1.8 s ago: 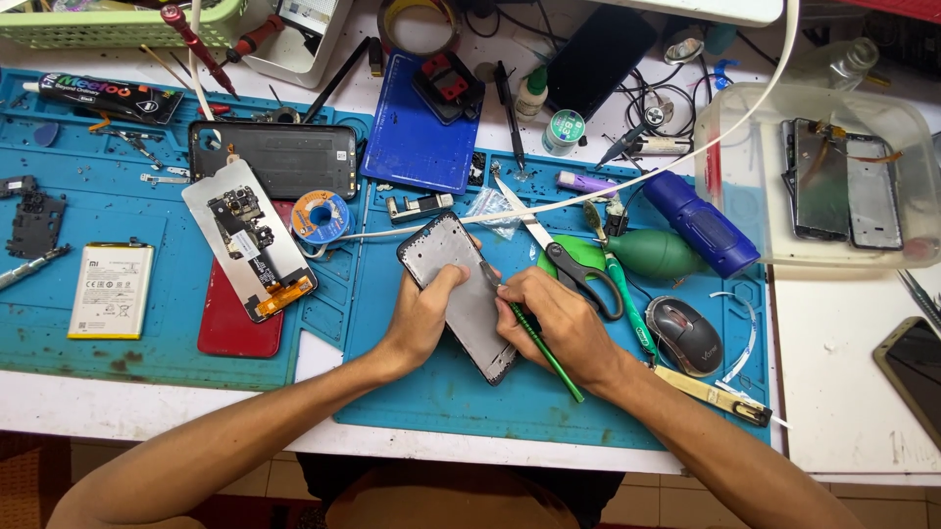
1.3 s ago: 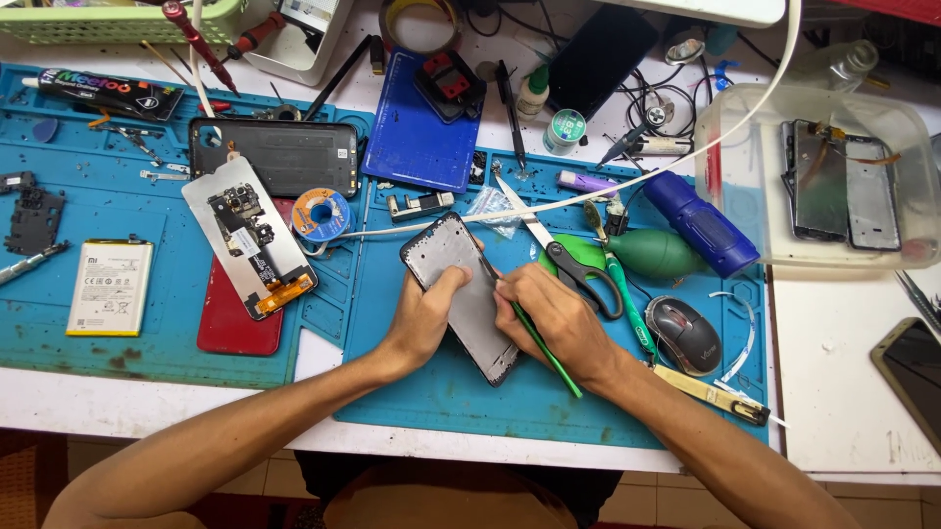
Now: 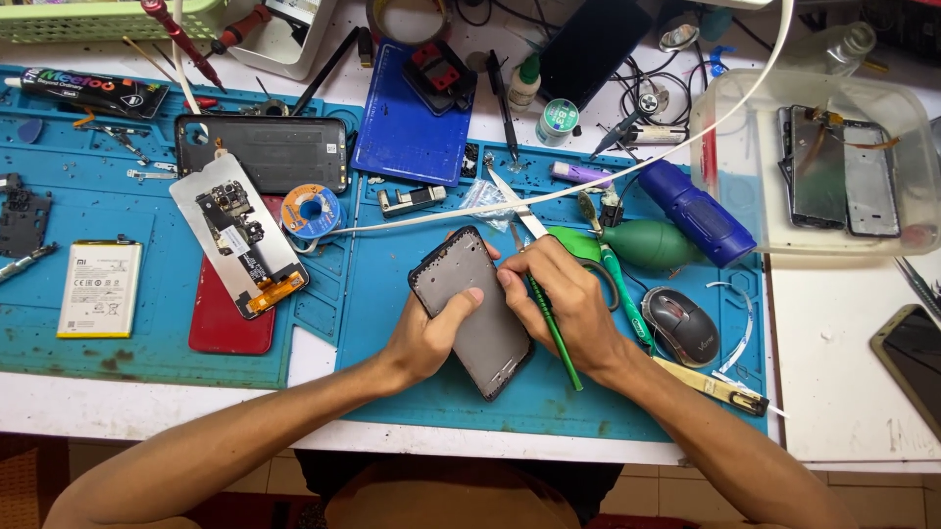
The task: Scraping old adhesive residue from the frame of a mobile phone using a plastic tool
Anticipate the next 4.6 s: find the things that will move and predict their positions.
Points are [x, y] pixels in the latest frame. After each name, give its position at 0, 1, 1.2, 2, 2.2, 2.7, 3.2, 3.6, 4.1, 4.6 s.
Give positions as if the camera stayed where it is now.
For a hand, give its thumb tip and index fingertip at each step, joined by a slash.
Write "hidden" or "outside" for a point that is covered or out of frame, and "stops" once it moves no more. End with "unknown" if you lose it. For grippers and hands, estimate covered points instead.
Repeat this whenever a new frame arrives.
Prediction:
green-handled scraping tool: [551, 323] [553, 315] [546, 324] [549, 331] [530, 333] [529, 329] [530, 327] [524, 321] [528, 327] [523, 321]
left hand: [489, 280]/[502, 268] [486, 281]/[498, 264] [490, 284]/[501, 268] [486, 274]/[494, 249] [487, 271]/[493, 245] [491, 263]/[499, 259] [491, 263]/[498, 263] [482, 271]/[490, 272] stops
right hand: [503, 269]/[498, 276] [501, 270]/[500, 260] [500, 271]/[503, 274] [513, 295]/[506, 280] [497, 299]/[496, 292] [496, 295]/[503, 297] [496, 294]/[505, 300] [492, 293]/[503, 298] [493, 294]/[504, 298] [485, 288]/[496, 289]

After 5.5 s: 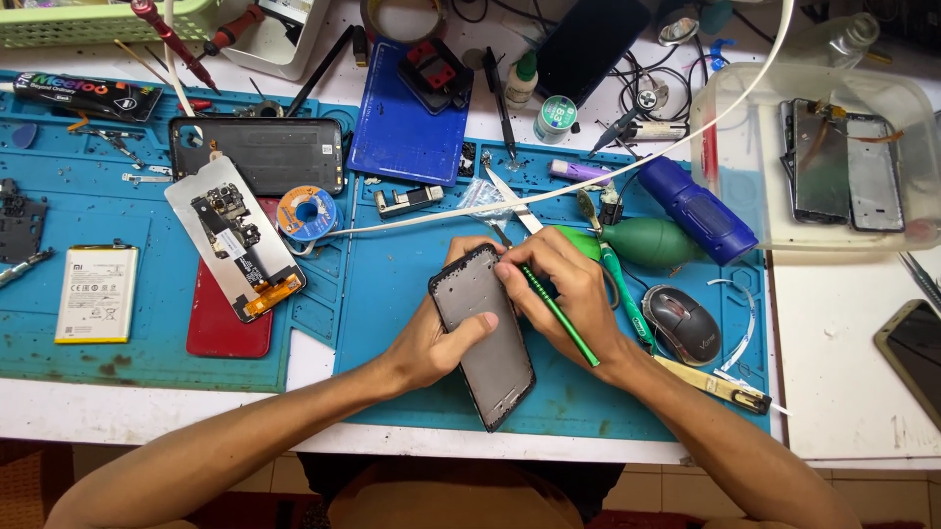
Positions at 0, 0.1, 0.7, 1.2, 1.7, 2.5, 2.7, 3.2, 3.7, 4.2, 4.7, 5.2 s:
grey phone frame with black rim: [482, 336] [485, 339] [482, 342] [470, 329] [475, 334] [470, 336] [471, 341] [483, 339] [469, 325] [461, 333] [480, 334] [497, 342]
green-handled scraping tool: [550, 300] [544, 303] [537, 317] [547, 295] [534, 312] [543, 296] [541, 302] [535, 307] [562, 300] [543, 303] [552, 299] [557, 302]
left hand: [492, 311]/[509, 260] [496, 312]/[510, 258] [485, 309]/[506, 261] [474, 305]/[489, 243] [477, 316]/[499, 252] [457, 282]/[497, 241] [448, 284]/[508, 237] [471, 284]/[504, 227] [441, 256]/[483, 227] [437, 271]/[493, 221] [481, 288]/[501, 229] [519, 309]/[522, 228]
right hand: [502, 262]/[502, 267] [503, 263]/[504, 269] [510, 270]/[516, 278] [521, 248]/[510, 245] [500, 268]/[501, 273] [497, 273]/[498, 278] [499, 273]/[498, 281] [505, 274]/[505, 279] [519, 252]/[520, 271] [493, 275]/[491, 274] [498, 277]/[496, 279] [504, 280]/[514, 285]

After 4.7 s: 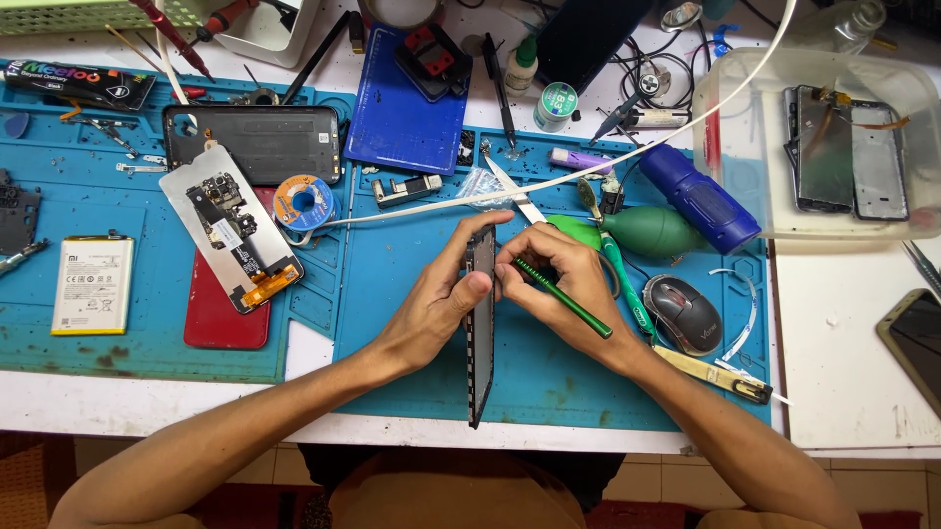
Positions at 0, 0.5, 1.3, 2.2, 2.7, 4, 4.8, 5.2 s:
grey phone frame with black rim: [481, 325] [498, 332] [478, 309] [456, 299] [465, 305] [469, 313] stops
green-handled scraping tool: [553, 289] [558, 292] [575, 282] [540, 311] [535, 308] stops
left hand: [482, 277]/[501, 219] [519, 298]/[522, 217] [458, 249]/[487, 200] [472, 236]/[468, 253] [470, 254]/[477, 255] [472, 260]/[454, 282] stops
right hand: [498, 267]/[497, 269] [504, 270]/[515, 276] [534, 235]/[515, 225] [500, 272]/[502, 270] stops

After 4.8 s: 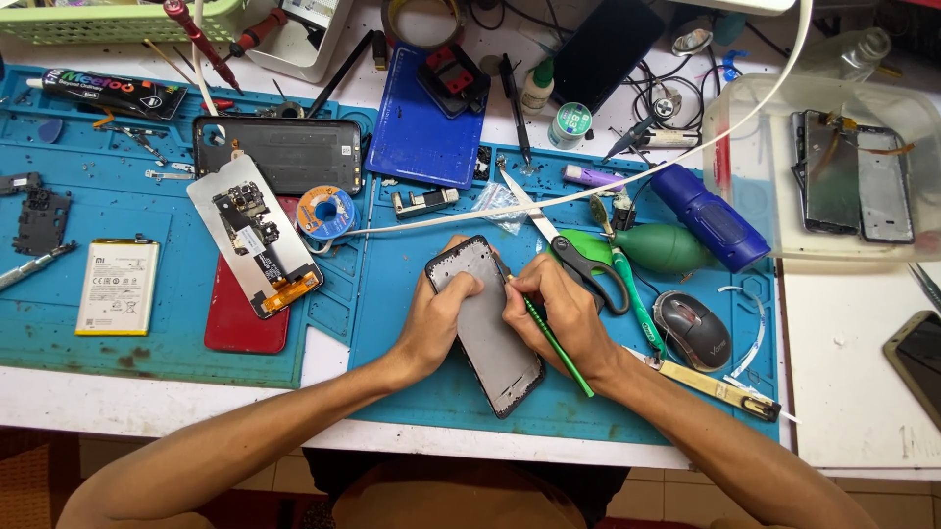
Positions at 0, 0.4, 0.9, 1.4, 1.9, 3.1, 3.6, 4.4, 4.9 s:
left hand: [485, 275]/[470, 299] [485, 274]/[469, 299] [485, 281]/[495, 259] [486, 282]/[492, 258] [484, 284]/[491, 262] [484, 284]/[492, 265] [486, 284]/[491, 267] [484, 282]/[491, 263] [485, 285]/[491, 272]

